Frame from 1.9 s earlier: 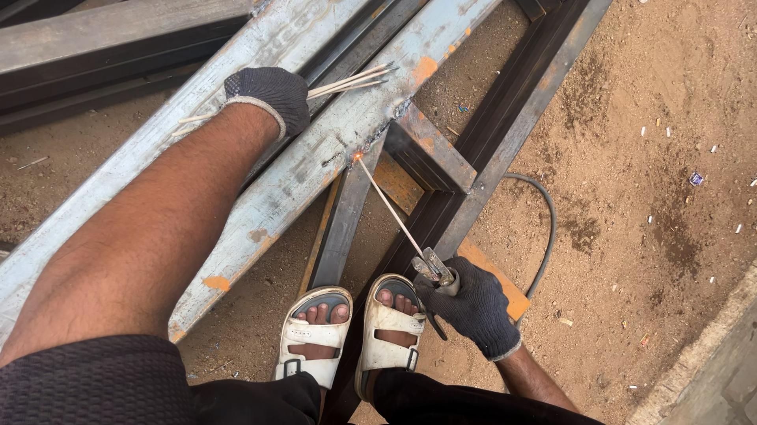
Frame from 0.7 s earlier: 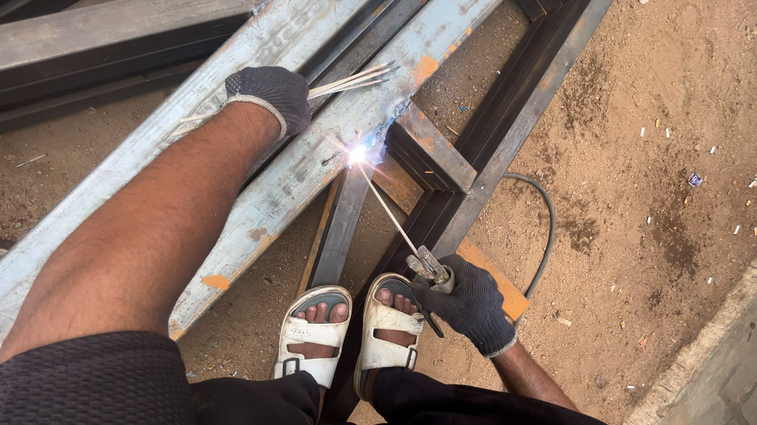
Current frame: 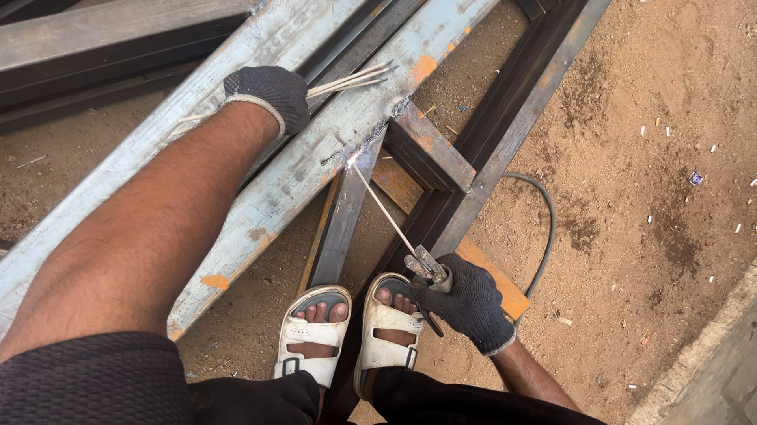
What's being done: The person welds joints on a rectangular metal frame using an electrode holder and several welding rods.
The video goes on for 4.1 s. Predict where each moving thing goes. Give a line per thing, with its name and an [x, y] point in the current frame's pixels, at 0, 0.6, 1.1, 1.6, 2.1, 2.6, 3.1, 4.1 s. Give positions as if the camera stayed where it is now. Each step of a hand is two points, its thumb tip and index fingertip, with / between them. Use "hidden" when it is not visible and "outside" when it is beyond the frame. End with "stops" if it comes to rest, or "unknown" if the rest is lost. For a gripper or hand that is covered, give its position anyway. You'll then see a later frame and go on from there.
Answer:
right hand: [413, 290]/[434, 277] [414, 294]/[435, 279] [408, 293]/[431, 277] [418, 283]/[439, 270] [410, 283]/[432, 270] [414, 278]/[433, 267] [405, 282]/[426, 267] [409, 277]/[426, 262]

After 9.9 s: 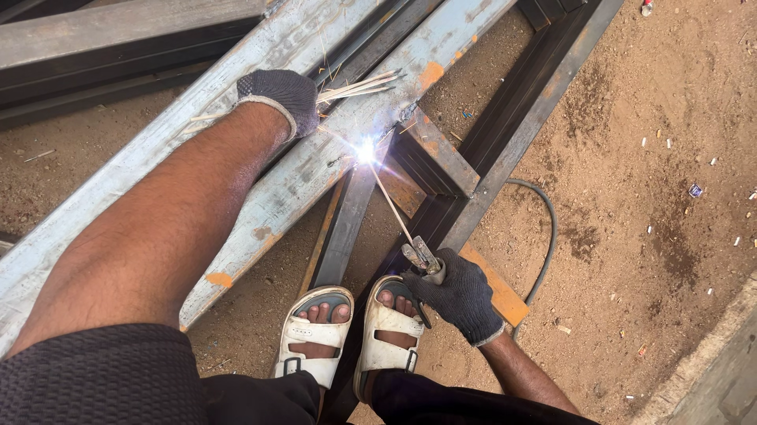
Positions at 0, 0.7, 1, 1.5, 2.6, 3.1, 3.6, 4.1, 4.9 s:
electrode holder with welding rod: [425, 260] [427, 258] [431, 257] [431, 258] [432, 242] [437, 240] [440, 237] [442, 230] [444, 223]
right hand: [406, 282]/[428, 268] [408, 280]/[427, 268] [411, 278]/[432, 266] [410, 278]/[429, 265] [413, 261]/[432, 257] [418, 260]/[438, 256] [421, 254]/[441, 255] [421, 249]/[440, 246] [423, 242]/[443, 240]

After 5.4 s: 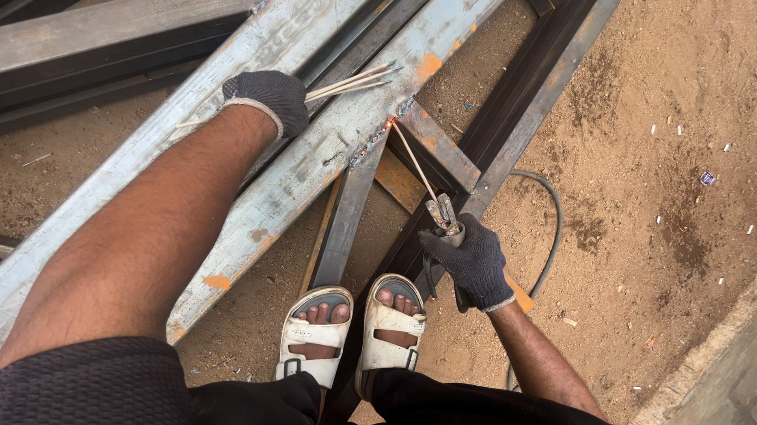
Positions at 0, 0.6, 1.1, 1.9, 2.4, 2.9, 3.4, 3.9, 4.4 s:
electrode holder with welding rod: [446, 218] [449, 216] [437, 221] [435, 221] [444, 218] [434, 220] [435, 221] [428, 228] [436, 226]
right hand: [425, 239]/[448, 238] [427, 235]/[448, 232] [417, 243]/[438, 238] [415, 243]/[434, 235] [419, 234]/[440, 234] [414, 241]/[435, 240] stops

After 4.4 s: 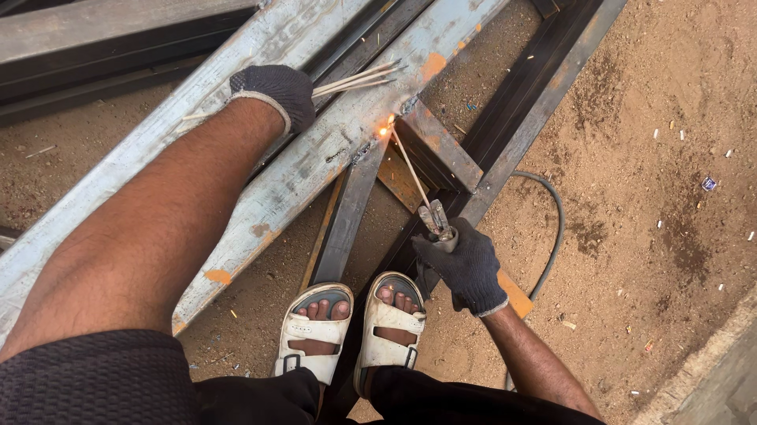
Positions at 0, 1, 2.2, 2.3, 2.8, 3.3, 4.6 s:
electrode holder with welding rod: [438, 224] [427, 227] [420, 230] stops
right hand: [415, 242]/[436, 237] [407, 248]/[430, 237] [403, 252]/[427, 242] stops

